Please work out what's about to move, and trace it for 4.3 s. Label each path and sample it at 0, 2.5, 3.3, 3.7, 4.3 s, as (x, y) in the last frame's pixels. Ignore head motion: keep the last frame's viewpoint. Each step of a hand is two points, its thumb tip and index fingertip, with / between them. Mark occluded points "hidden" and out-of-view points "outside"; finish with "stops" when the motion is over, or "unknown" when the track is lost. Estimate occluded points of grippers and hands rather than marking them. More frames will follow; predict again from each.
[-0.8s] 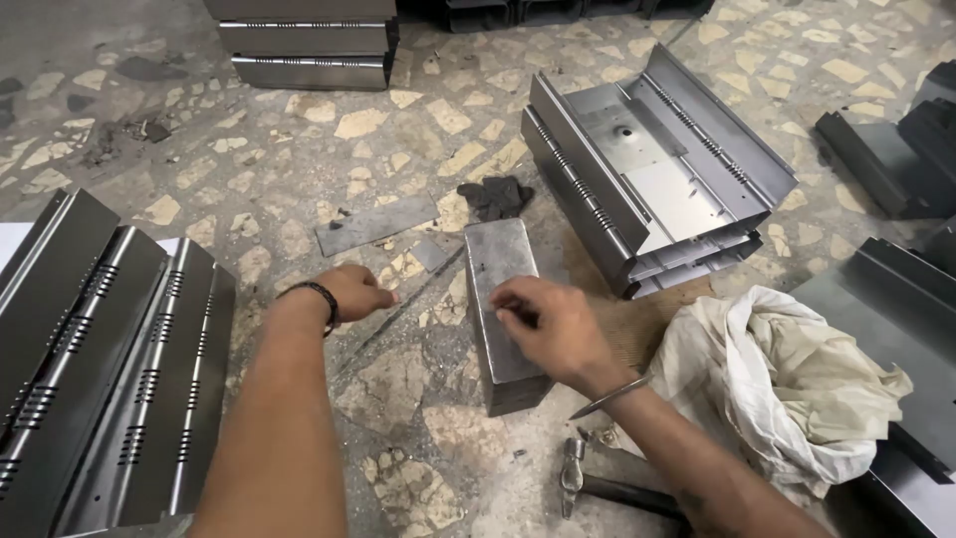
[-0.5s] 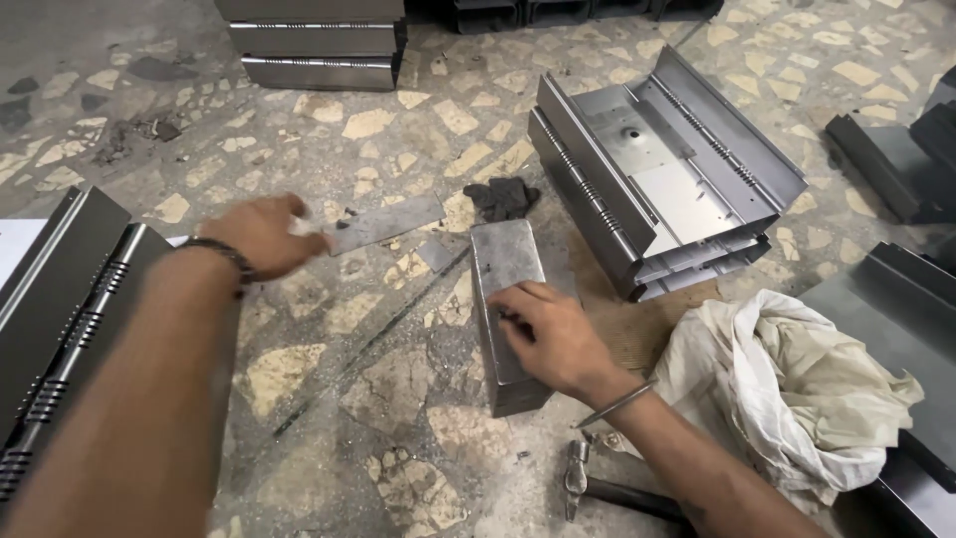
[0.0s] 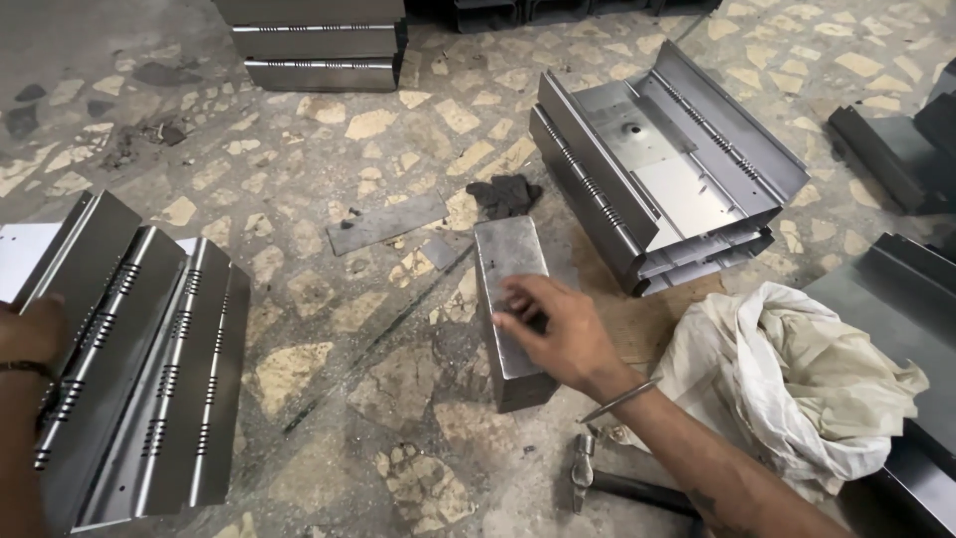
vented sheet-metal chassis panel: hidden (599, 128) (508, 162) (511, 215) (514, 215)
right hand: (499, 321)/(505, 286) (700, 67)/(709, 6) (587, 197)/(584, 231) (579, 244)/(596, 261) (582, 243)/(592, 260)

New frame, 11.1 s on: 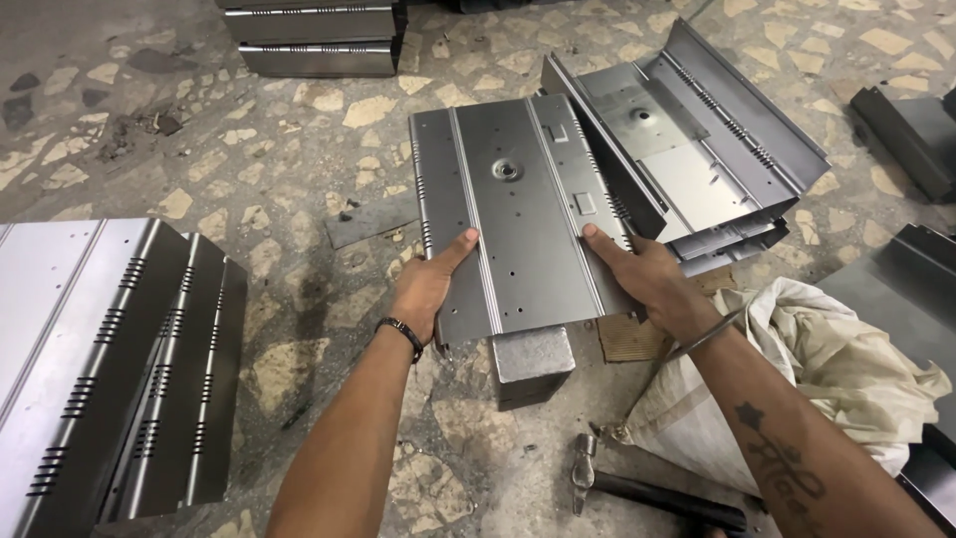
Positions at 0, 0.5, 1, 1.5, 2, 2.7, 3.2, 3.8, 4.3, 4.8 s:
hammer with black handle: (645, 492) (645, 492) (617, 487) (597, 329) (556, 347) (564, 323) (639, 272) (549, 338) (579, 313) (577, 311)
right hand: (587, 233)/(602, 251) (651, 232)/(624, 261) (623, 508)/(614, 466) (616, 407)/(602, 383) (581, 391)/(600, 420) (610, 375)/(618, 290) (647, 363)/(674, 270) (605, 380)/(597, 307) (623, 371)/(633, 293) (614, 389)/(613, 321)

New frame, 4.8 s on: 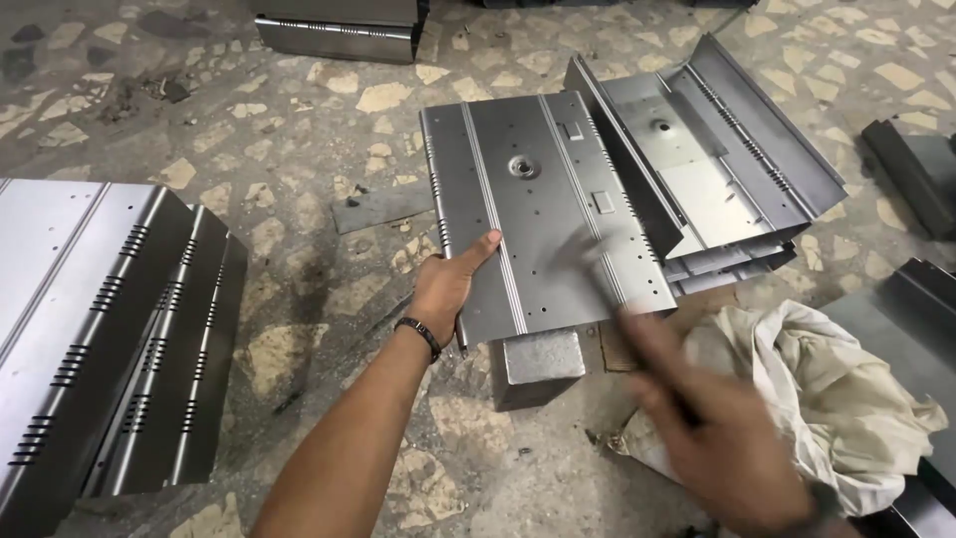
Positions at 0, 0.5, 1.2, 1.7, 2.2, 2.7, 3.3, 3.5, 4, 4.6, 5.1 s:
hammer with black handle: (624, 318) (579, 275) (589, 260) (569, 268) (566, 279) (566, 276) (568, 276) (602, 265) (677, 279) (569, 470) (576, 502)
left hand: (495, 236)/(492, 267) (495, 235)/(491, 268) (485, 228)/(489, 263) (484, 230)/(486, 267) (487, 234)/(490, 267) (487, 234)/(488, 260) (486, 235)/(491, 263) (485, 232)/(486, 265) (484, 233)/(485, 266) (481, 235)/(487, 255) (472, 240)/(480, 255)
right hand: (634, 399)/(638, 331) (594, 329)/(598, 271) (602, 308)/(602, 246) (593, 319)/(593, 256) (583, 325)/(585, 266) (594, 316)/(603, 252) (585, 328)/(590, 266) (627, 346)/(631, 266) (677, 376)/(709, 282) (582, 503)/(577, 429) (626, 493)/(613, 461)

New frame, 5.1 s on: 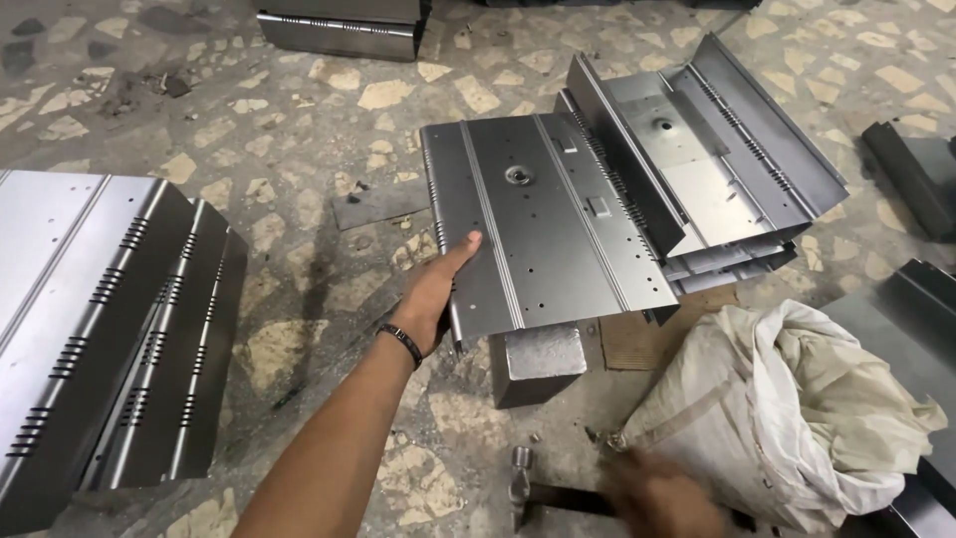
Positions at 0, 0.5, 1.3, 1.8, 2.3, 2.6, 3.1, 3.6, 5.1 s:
left hand: (473, 238)/(480, 254) (454, 215)/(464, 241) (428, 207)/(438, 232) (426, 206)/(433, 232) (426, 206)/(441, 226) (427, 204)/(442, 223) (425, 205)/(439, 230) (443, 217)/(444, 265) (454, 276)/(458, 290)
right hand: (625, 492)/(612, 460) (769, 390)/(770, 383) (802, 371)/(828, 363) (569, 298)/(557, 281) (517, 288)/(517, 276) (518, 292)/(519, 279) (563, 246)/(564, 205) (602, 246)/(590, 230) (610, 325)/(598, 302)

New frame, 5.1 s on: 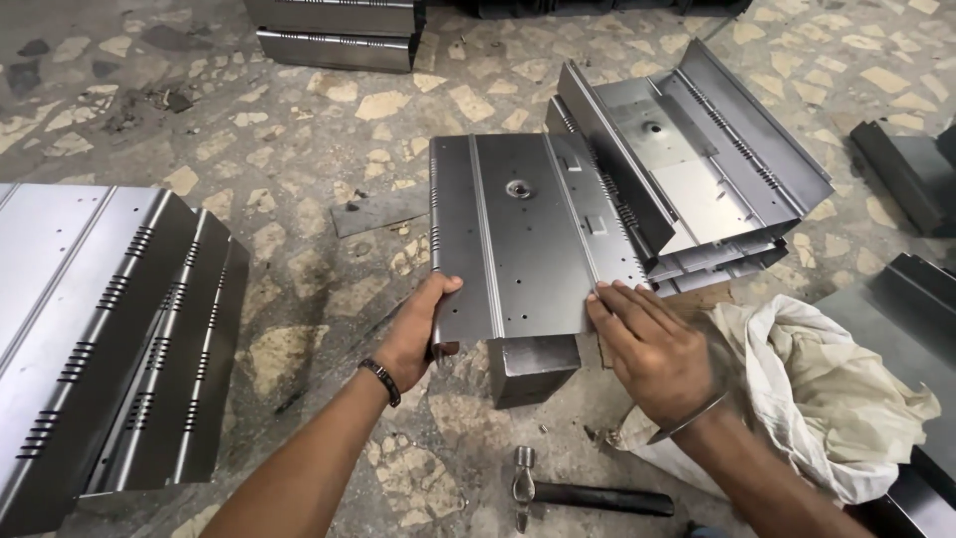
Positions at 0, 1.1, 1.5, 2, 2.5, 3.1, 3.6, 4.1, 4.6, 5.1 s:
hammer with black handle: (587, 496) (587, 496) (587, 496) (587, 496) (587, 496) (580, 497) (557, 515) (605, 262) (849, 107) (653, 199)
left hand: (453, 276)/(457, 290) (447, 268)/(453, 283) (447, 269)/(453, 284) (447, 269)/(453, 282) (455, 265)/(459, 289) (470, 258)/(461, 297) (475, 268)/(459, 287) (467, 262)/(456, 285) stops
right hand: (605, 321)/(593, 299) (593, 319)/(580, 296) (591, 321)/(578, 298) (592, 322)/(579, 298) (601, 327)/(578, 297) (596, 490)/(583, 442) (599, 537)/(589, 517) (611, 350)/(618, 355) (719, 258)/(686, 271) (670, 309)/(664, 314)

